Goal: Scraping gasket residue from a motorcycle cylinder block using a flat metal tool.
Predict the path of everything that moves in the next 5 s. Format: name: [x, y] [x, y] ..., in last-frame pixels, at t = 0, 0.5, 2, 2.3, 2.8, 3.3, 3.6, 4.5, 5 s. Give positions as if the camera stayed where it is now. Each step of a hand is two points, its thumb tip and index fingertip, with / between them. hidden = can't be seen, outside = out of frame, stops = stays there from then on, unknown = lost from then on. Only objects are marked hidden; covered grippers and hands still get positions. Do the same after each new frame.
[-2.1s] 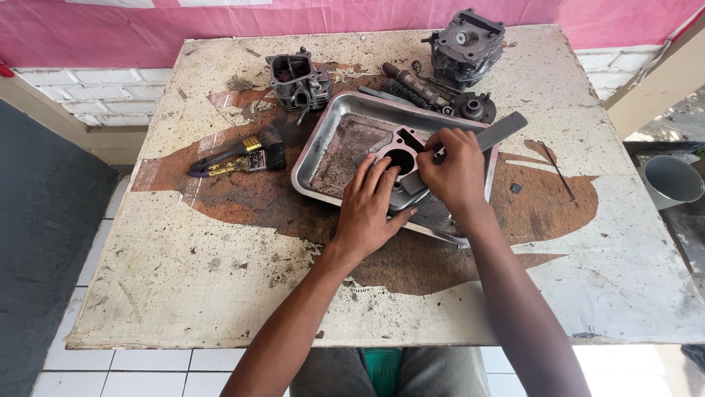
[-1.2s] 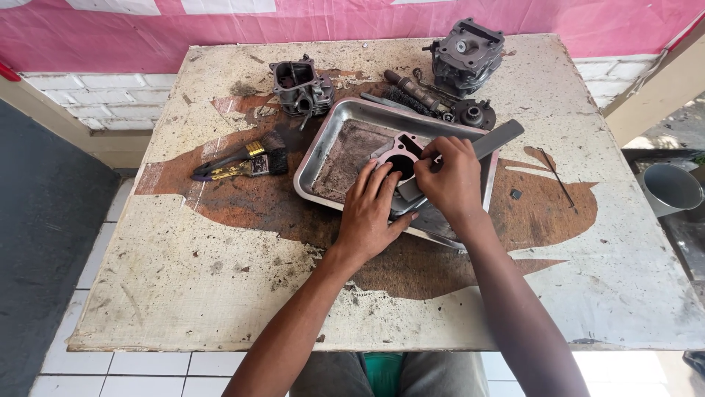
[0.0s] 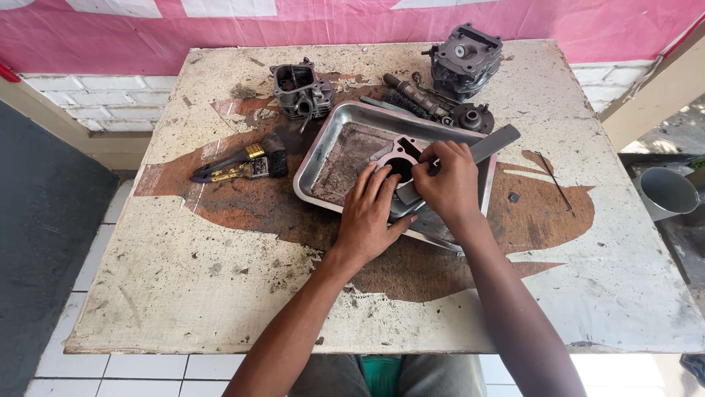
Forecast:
flat gray metal scraper: [458, 164] [463, 163] [481, 160] [458, 163] [458, 164] [460, 164] [474, 158] [456, 163] [462, 162]
right hand: [426, 167]/[426, 163] [428, 166]/[428, 163] [446, 157]/[446, 154] [424, 168]/[423, 165] [425, 169]/[424, 164] [427, 167]/[426, 164] [440, 159]/[439, 157] [425, 169]/[424, 165] [429, 166]/[428, 163]

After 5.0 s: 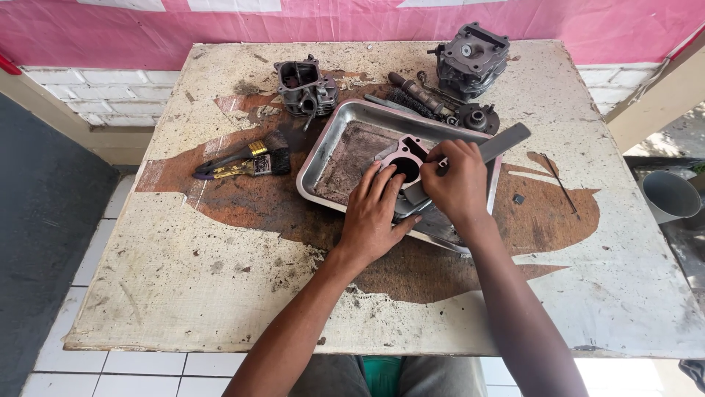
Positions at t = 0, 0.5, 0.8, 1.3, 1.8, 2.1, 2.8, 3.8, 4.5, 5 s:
right hand: [433, 167]/[432, 164] [441, 162]/[440, 160] [436, 165]/[435, 161] [428, 169]/[429, 166] [427, 171]/[428, 169] [441, 161]/[447, 159] [413, 166]/[432, 173] [436, 158]/[448, 169] [425, 170]/[434, 176] [429, 166]/[439, 173]

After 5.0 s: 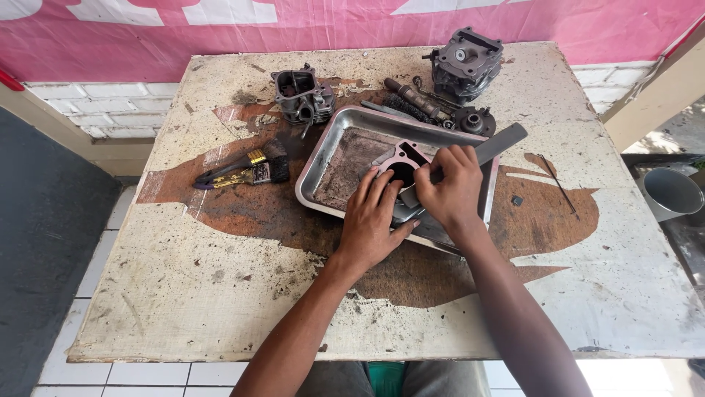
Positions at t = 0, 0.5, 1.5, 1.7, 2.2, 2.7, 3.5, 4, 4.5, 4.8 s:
flat gray metal scraper: [463, 164] [469, 163] [476, 161] [465, 164] [470, 163] [473, 163] [456, 166] [460, 167] [474, 161] [461, 163]
right hand: [426, 169]/[435, 176] [432, 166]/[443, 172] [438, 162]/[449, 169] [427, 168]/[439, 174] [431, 166]/[442, 172] [435, 163]/[447, 170] [419, 171]/[430, 178] [423, 168]/[435, 176] [433, 163]/[446, 170] [421, 169]/[432, 176]

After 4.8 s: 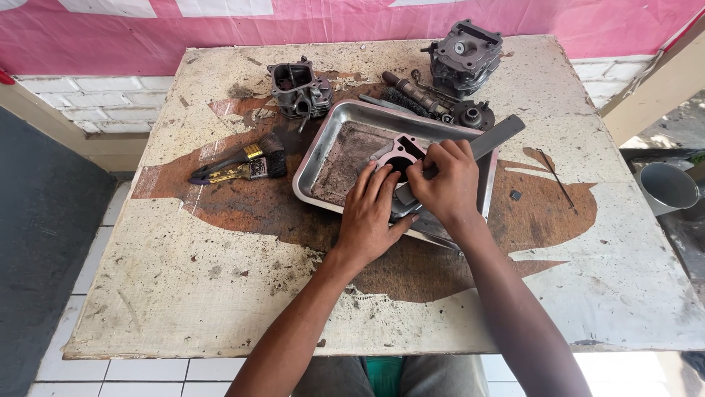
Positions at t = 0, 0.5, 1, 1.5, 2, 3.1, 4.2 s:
flat gray metal scraper: [460, 159] [455, 163] [463, 159] [477, 156] [477, 157] [477, 157] [469, 157]
right hand: [420, 165]/[431, 171] [418, 167]/[429, 173] [425, 163]/[436, 168] [435, 157]/[446, 164] [438, 156]/[449, 163] [440, 155]/[450, 164] [432, 154]/[444, 168]

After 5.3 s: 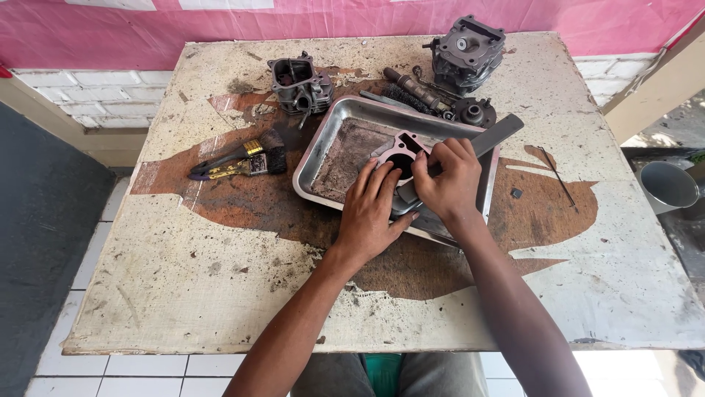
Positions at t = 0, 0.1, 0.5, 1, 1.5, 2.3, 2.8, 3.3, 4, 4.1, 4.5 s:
flat gray metal scraper: [460, 158] [469, 156] [460, 158] [484, 154] [497, 151] [459, 163] [478, 157] [471, 159] [472, 158] [475, 158] [458, 161]
right hand: [422, 155]/[434, 171] [432, 151]/[443, 167] [421, 155]/[433, 171] [444, 143]/[454, 162] [451, 138]/[463, 158] [416, 160]/[431, 175] [441, 146]/[450, 164] [434, 149]/[445, 167] [436, 146]/[447, 165] [440, 144]/[449, 163] [420, 154]/[434, 171]

